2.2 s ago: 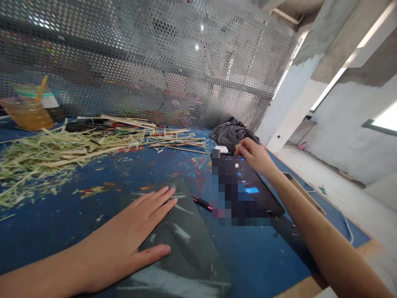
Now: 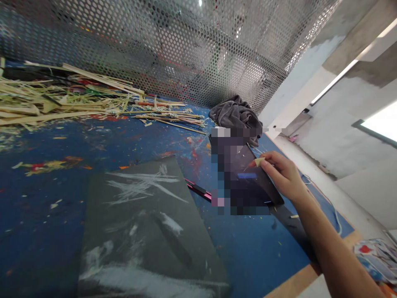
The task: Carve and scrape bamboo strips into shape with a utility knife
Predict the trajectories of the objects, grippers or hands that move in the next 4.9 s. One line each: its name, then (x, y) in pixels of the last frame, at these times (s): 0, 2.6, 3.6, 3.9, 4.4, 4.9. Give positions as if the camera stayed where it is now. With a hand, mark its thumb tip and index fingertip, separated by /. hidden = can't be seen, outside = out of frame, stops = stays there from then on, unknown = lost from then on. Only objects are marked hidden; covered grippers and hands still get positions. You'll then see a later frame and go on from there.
small flat bamboo piece: (259, 161) (286, 173) (253, 160) (251, 170) (247, 192) (241, 224)
right hand: (260, 162)/(256, 164) (289, 173)/(285, 176) (256, 160)/(255, 165) (277, 158)/(273, 163) (280, 175)/(279, 184) (252, 225)/(243, 228)

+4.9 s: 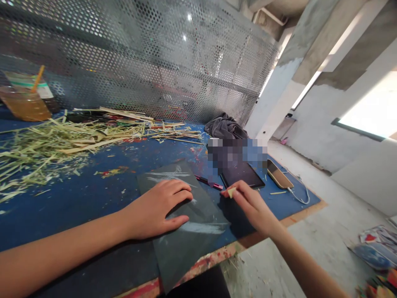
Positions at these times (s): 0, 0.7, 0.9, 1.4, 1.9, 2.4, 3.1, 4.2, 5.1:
small flat bamboo piece: (231, 191) (243, 192) (213, 191) (190, 192) (199, 198) hidden hidden hidden hidden
left hand: (187, 218)/(193, 204) (187, 218)/(192, 201) (190, 217)/(186, 182) (191, 228)/(182, 180) (192, 225)/(186, 179) (193, 226)/(184, 179) (193, 225)/(185, 179) (189, 219)/(186, 178) (191, 214)/(186, 177)
right hand: (237, 189)/(233, 195) (243, 191)/(244, 197) (215, 192)/(217, 198) (194, 194)/(196, 201) (194, 196)/(203, 200) (190, 190)/(197, 196) (192, 194)/(197, 199) (291, 174)/(289, 175) (291, 171)/(292, 169)

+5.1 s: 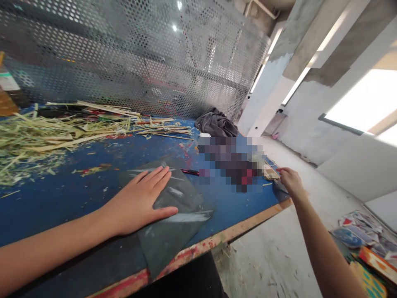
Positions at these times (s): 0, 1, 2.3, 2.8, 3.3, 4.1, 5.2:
small flat bamboo piece: hidden hidden (178, 210) (189, 217) (180, 208) hidden hidden
smartphone in cream case: (269, 171) (241, 194) (224, 183) stops
left hand: (177, 209)/(172, 173) (178, 212)/(172, 174) (176, 243)/(180, 187) (177, 246)/(179, 186) (179, 239)/(175, 184) (180, 238)/(173, 182) (181, 238)/(169, 182)
right hand: (276, 164)/(277, 162) (237, 207)/(256, 192) (183, 211)/(174, 209) (194, 218)/(190, 223) (184, 208)/(184, 214) (183, 207)/(183, 214) (187, 200)/(189, 208)

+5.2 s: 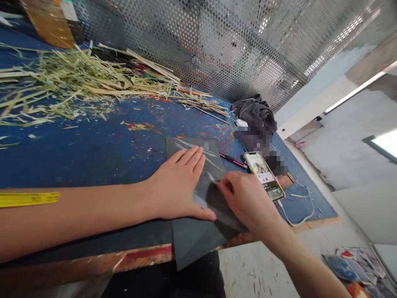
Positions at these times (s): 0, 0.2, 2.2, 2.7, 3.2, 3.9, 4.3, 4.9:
right hand: (223, 182)/(222, 191) (218, 170)/(215, 177) unknown

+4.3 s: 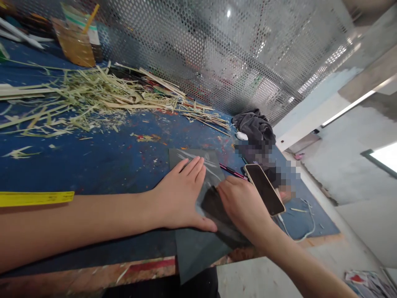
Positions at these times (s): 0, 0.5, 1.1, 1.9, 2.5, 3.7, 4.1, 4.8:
small flat bamboo piece: hidden (229, 176) (210, 167) (201, 143) (191, 157) (185, 169) stops
pink and black utility knife: (233, 172) (233, 172) (235, 157) (237, 141) (208, 162) (199, 172) (201, 176) (198, 173)
left hand: (216, 231)/(205, 169) (212, 230)/(213, 165) (210, 167)/(205, 170) (203, 146)/(201, 145) (191, 154)/(187, 157) (182, 169)/(176, 169) stops
right hand: (221, 189)/(221, 199) (233, 178)/(230, 182) (214, 170)/(212, 163) (238, 156)/(236, 142) (219, 169)/(211, 163) (213, 177)/(204, 177) stops

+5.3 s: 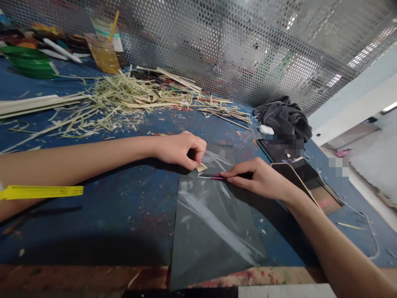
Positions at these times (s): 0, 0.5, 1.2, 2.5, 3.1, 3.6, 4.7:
pink and black utility knife: (215, 176) (218, 167) (217, 169) (217, 172) (219, 166) (219, 170) (219, 166)
right hand: (229, 178)/(220, 179) (237, 173)/(226, 171) (232, 175)/(226, 174) (232, 178)/(222, 175) (239, 172)/(226, 168) (232, 177)/(225, 176) (236, 175)/(226, 171)

